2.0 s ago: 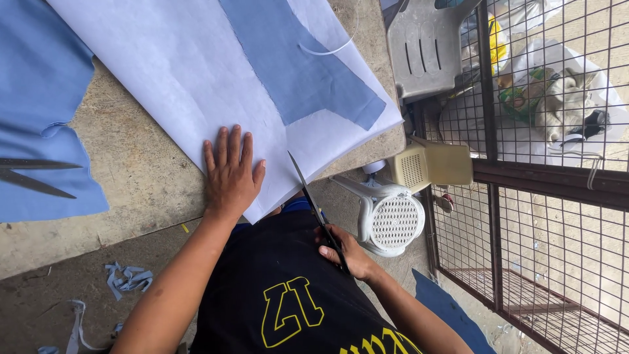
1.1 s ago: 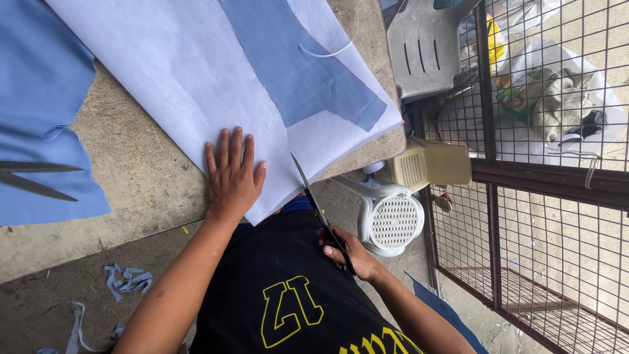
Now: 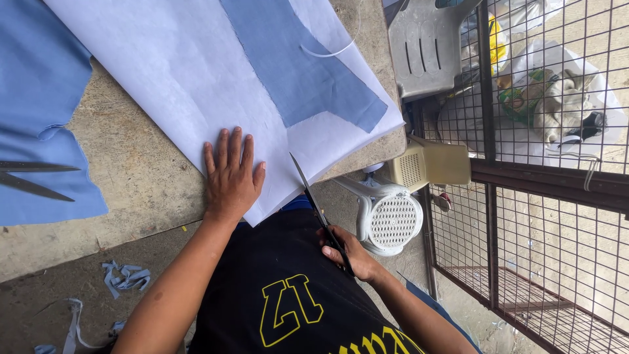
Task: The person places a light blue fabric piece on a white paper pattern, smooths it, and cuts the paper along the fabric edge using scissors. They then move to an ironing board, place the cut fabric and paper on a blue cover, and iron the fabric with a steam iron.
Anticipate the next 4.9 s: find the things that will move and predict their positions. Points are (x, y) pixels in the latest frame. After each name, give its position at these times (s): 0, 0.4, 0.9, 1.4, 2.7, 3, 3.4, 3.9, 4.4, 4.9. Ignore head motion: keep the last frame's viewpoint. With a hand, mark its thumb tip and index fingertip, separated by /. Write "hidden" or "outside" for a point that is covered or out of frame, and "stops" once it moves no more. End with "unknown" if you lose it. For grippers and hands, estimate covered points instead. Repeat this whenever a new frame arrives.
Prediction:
black-handled tailor's scissors: (317, 212) (317, 210) (304, 186) (289, 151) (238, 38) outside outside outside outside outside
large folded white sheet: (182, 75) (182, 75) (182, 75) (182, 75) (182, 75) (182, 75) (182, 75) (182, 75) outside outside
left hand: (264, 162)/(251, 137) (264, 162)/(251, 137) (264, 162)/(252, 137) (265, 163)/(251, 136) (266, 165)/(253, 139) (265, 164)/(253, 138) (265, 164)/(253, 138) (264, 160)/(252, 133) (177, 66)/(153, 50) (271, 132)/(268, 130)
right hand: (321, 245)/(318, 235) (319, 242)/(319, 239) (300, 214)/(303, 220) (297, 180)/(303, 198) (240, 61)/(252, 88) (221, 24)/(240, 57) outside outside (340, 17)/(351, 19) (355, 21)/outside

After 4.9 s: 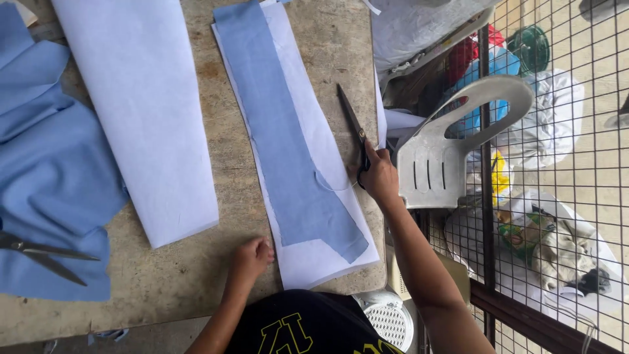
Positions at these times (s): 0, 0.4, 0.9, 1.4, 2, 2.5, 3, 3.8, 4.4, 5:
black-handled tailor's scissors: (360, 134) (353, 138) (353, 138) (353, 138) (353, 138) (353, 138) (353, 138) (365, 154) (272, 198) (232, 202)
light blue fabric piece used as a template: (275, 133) (275, 133) (267, 172) (259, 168) (264, 132) (259, 137) (265, 99) outside outside outside
long light blue fabric piece: outside outside outside outside outside outside (263, 181) outside outside outside
cut white paper strip: (310, 128) (316, 144) (312, 156) (306, 166) (305, 142) (303, 144) (307, 149) (108, 346) outside outside
thin curved white paper offcut: (336, 190) (372, 152) (343, 200) stops
left hand: (268, 244)/(267, 239) (282, 268)/(279, 273) (244, 267)/(237, 272) (219, 202)/(233, 212) (242, 213)/(242, 227) (241, 216)/(246, 216) (245, 209)/(246, 206) outside outside outside
right hand: (357, 170)/(367, 143) (371, 192)/(370, 186) (327, 249)/(333, 247) (297, 264)/(302, 249) (285, 5)/outside (265, 33)/(261, 16) (297, 241)/(295, 238) (359, 146)/(359, 147) (265, 199)/(277, 187) (227, 203)/(232, 205)

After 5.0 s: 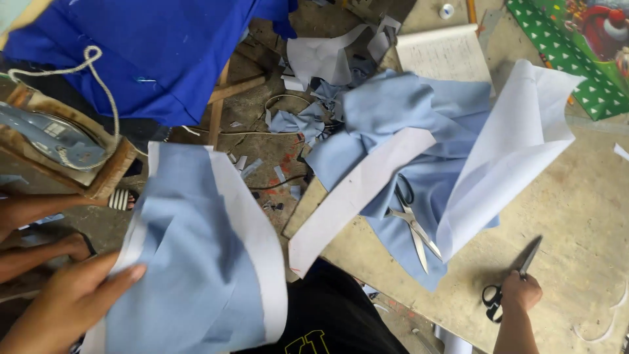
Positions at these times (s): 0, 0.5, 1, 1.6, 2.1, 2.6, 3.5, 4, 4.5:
black-handled tailor's scissors: (515, 276) (473, 327) (423, 183) outside outside outside outside stops
light blue fabric piece used as a template: (187, 202) (173, 18) outside (222, 3) (218, 5) outside (228, 22) (214, 36) (192, 13)
long light blue fabric piece: (177, 285) (113, 112) (141, 35) (168, 37) (169, 39) (160, 27) (184, 61) (86, 66) (21, 42)
cut white paper strip: (255, 241) (213, 121) (177, 37) (181, 45) (180, 50) (181, 46) (209, 76) (221, 53) (205, 40)
left hand: (139, 271)/(144, 275) (64, 93)/(80, 99) (111, 35)/(116, 36) (112, 55)/(117, 61) (121, 58)/(131, 67) (119, 50)/(99, 44) (167, 98)/(157, 100) (66, 106)/(57, 106) (45, 42)/(34, 39)
right hand: (516, 276)/(511, 278) (478, 317)/(474, 319) (428, 199)/(443, 195) outside outside outside outside outside (175, 29)/(155, 15)

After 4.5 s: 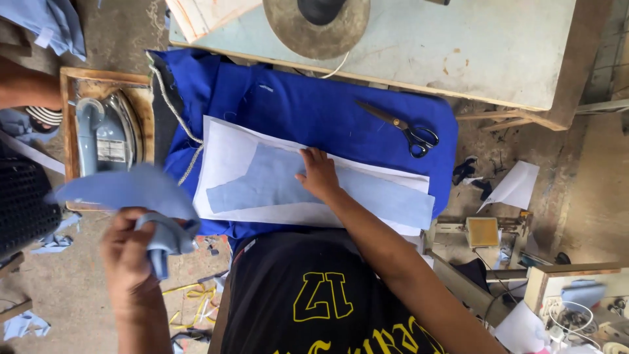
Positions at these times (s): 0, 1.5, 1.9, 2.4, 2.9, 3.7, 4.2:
light blue fabric piece used as a template: (319, 187) (336, 198) stops
long light blue fabric piece: (141, 202) (179, 183) (166, 208) (196, 199) (286, 213) (286, 208) (263, 162)
cut white paper strip: (300, 213) (343, 231) (339, 231) (345, 235) (343, 230) (342, 235) (346, 236)
cut white paper strip: hidden (231, 169) (231, 169) (231, 169) (231, 169) (231, 169) (281, 174)
left hand: (152, 230)/(149, 219) (136, 152)/(135, 134) (185, 197)/(185, 192) (179, 155)/(159, 133) (289, 200)/(294, 188) (292, 173)/(302, 154) (280, 190)/(274, 167)
right hand: (298, 176)/(302, 152) (353, 192)/(355, 193) (351, 189)/(350, 191) stops

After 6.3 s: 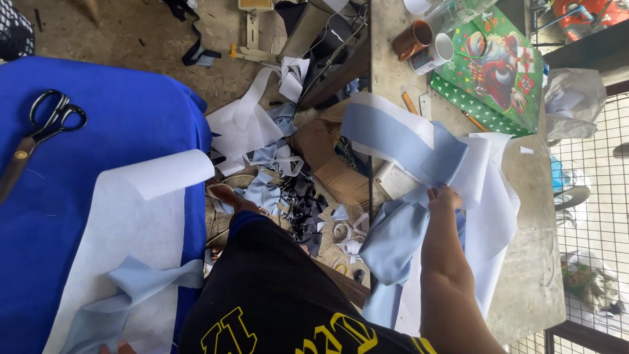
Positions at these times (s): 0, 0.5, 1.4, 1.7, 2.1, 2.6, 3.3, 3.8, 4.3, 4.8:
light blue fabric piece used as a template: (413, 146) (470, 118) (371, 127) (371, 127) (371, 127) (371, 127) (371, 127) hidden hidden hidden
long light blue fabric piece: (128, 295) (128, 295) (128, 295) (128, 295) (128, 295) (128, 295) (128, 295) (125, 328) (116, 330) (42, 288)
cut white paper strip: (413, 121) (466, 96) (351, 127) (351, 127) hidden hidden hidden hidden hidden hidden
cut white paper strip: (133, 226) (133, 226) (79, 315) outside outside outside outside stops
right hand: (443, 185)/(451, 192) (510, 158)/(519, 155) (212, 243)/(196, 212) (164, 183)/(148, 163) (119, 148)/(123, 147) (124, 104)/(131, 95) (129, 104)/(144, 95) (146, 266)/(140, 262) (124, 252)/(115, 247) (124, 232)/(113, 232)

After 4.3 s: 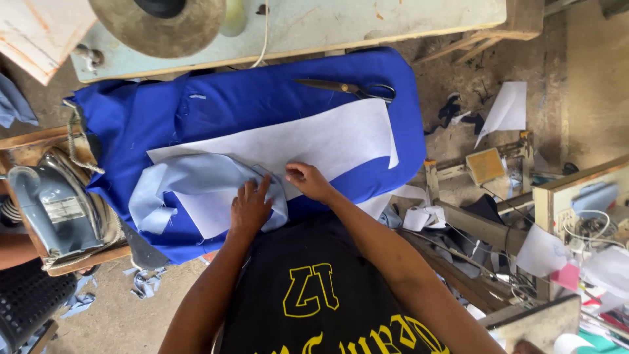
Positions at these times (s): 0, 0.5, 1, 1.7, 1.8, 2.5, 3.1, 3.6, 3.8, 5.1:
long light blue fabric piece: (208, 177) (306, 189) (307, 170) (313, 169) (329, 178) (361, 182) (332, 165) (335, 158) (336, 157) (275, 170)
cut white paper strip: (290, 149) (290, 149) (290, 149) (312, 140) (330, 146) (325, 174) (158, 107) (125, 114) (135, 127) (135, 127)
left hand: (269, 198)/(265, 177) (354, 242)/(361, 231) (240, 176)/(245, 168) (261, 197)/(232, 162) (267, 204)/(238, 168) (288, 182)/(280, 165) (123, 134)/(112, 138) (109, 143)/(86, 132) (241, 175)/(241, 168) (201, 194)/(181, 178)
right hand: (286, 175)/(285, 164) (312, 182)/(308, 172) (361, 169)/(358, 174) (376, 146)/(372, 148) (404, 146)/(399, 151) (404, 157)/(399, 157) (383, 151)/(378, 152) (375, 154)/(379, 148) (374, 158)/(388, 149) (362, 173)/(366, 163)

